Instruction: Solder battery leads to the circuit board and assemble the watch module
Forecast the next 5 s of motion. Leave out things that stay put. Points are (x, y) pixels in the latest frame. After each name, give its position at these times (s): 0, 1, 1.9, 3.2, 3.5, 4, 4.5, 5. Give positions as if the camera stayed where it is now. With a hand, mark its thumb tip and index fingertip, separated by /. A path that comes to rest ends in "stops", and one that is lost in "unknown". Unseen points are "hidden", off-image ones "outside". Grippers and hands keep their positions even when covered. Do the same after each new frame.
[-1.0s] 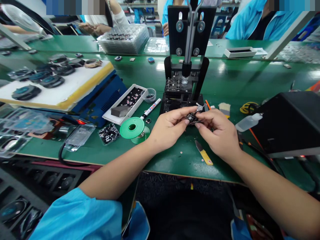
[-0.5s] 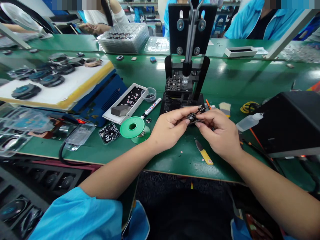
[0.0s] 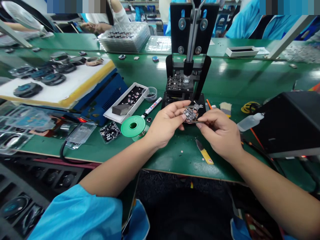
round watch module with circuit board, display and battery: (191, 114) (189, 115) (193, 127) (193, 127) (193, 126) (193, 126) (192, 123) (193, 126)
left hand: (190, 116)/(192, 104) (186, 115)/(186, 108) (191, 122)/(190, 119) (192, 123)/(191, 119) (193, 125)/(191, 118) stops
right hand: (200, 123)/(198, 123) (200, 120)/(206, 116) (199, 131)/(201, 135) (200, 130)/(201, 134) (200, 129)/(202, 132) (199, 129)/(201, 131) (195, 126)/(200, 120) (195, 128)/(200, 124)

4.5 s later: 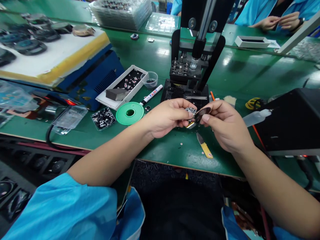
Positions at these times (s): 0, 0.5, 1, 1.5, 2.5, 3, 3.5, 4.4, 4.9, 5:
round watch module with circuit board, display and battery: (195, 115) (197, 118) (196, 120) (194, 116) (194, 110) (193, 109) (196, 110) stops
left hand: (197, 117)/(195, 111) (194, 118)/(196, 112) (198, 119)/(197, 112) (196, 119)/(195, 112) (201, 109)/(194, 110) (199, 107)/(192, 107) (199, 107)/(192, 106) (204, 111)/(192, 107) stops
right hand: (199, 118)/(204, 112) (199, 120)/(204, 116) (201, 121)/(205, 121) (200, 119)/(203, 117) (203, 112)/(202, 109) (202, 112)/(202, 111) (195, 121)/(199, 121) (194, 120)/(198, 118) (194, 120)/(199, 118) (195, 118)/(200, 117)

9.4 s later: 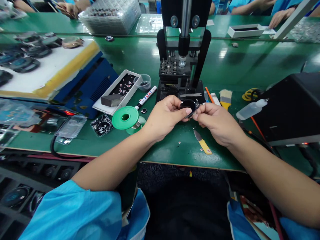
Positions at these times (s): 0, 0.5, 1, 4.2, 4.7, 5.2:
left hand: (200, 111)/(182, 108) (200, 111)/(182, 108) (200, 111)/(182, 108) (194, 106)/(183, 106) (196, 106)/(181, 105) (190, 102)/(180, 105)

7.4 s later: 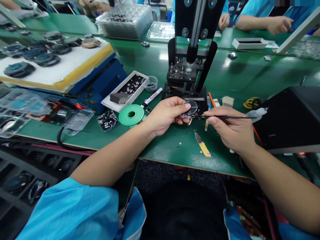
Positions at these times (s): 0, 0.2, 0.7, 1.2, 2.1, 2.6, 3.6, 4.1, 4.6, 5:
round watch module with circuit board, display and battery: (191, 109) (191, 109) (191, 109) (190, 109) (191, 109) (191, 109) (191, 111) (195, 112) (194, 112) (195, 116)
black tweezers: (226, 117) (225, 118) (225, 119) (231, 115) (226, 118) (225, 118) (244, 109) (236, 107) (230, 105) (226, 104)
left hand: (194, 105)/(186, 108) (194, 105)/(186, 108) (194, 105)/(186, 108) (194, 105)/(186, 108) (193, 106)/(187, 108) (193, 106)/(187, 108) (195, 108)/(186, 109) (202, 111)/(189, 111) (201, 110)/(189, 111) (203, 114)/(191, 113)
right hand: (207, 117)/(203, 116) (207, 117)/(202, 116) (206, 118)/(202, 118) (211, 115)/(206, 115) (207, 118)/(203, 116) (207, 119)/(203, 117) (236, 106)/(223, 120) (259, 200)/(289, 226) (276, 210)/(285, 223) (204, 114)/(206, 112)

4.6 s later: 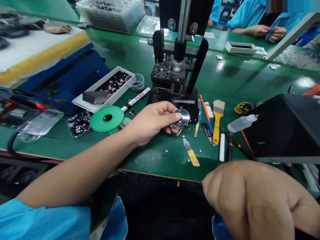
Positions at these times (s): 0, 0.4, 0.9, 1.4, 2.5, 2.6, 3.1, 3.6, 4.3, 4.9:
round watch module with circuit board, display and battery: (182, 118) (183, 122) (187, 122) (186, 122) (182, 123) (182, 123) (184, 121) (187, 121) (188, 121) (186, 118)
black tweezers: (219, 113) (215, 111) (212, 113) (209, 114) (203, 119) (203, 119) (203, 119) (210, 117) (211, 118) (207, 115)
left hand: (189, 117)/(177, 117) (191, 121)/(179, 119) (188, 130)/(187, 119) (183, 124)/(184, 115) (181, 115)/(182, 108) (181, 115)/(182, 108) (180, 118)/(176, 112) (185, 121)/(179, 117) (187, 121)/(182, 118) (186, 118)/(179, 115)

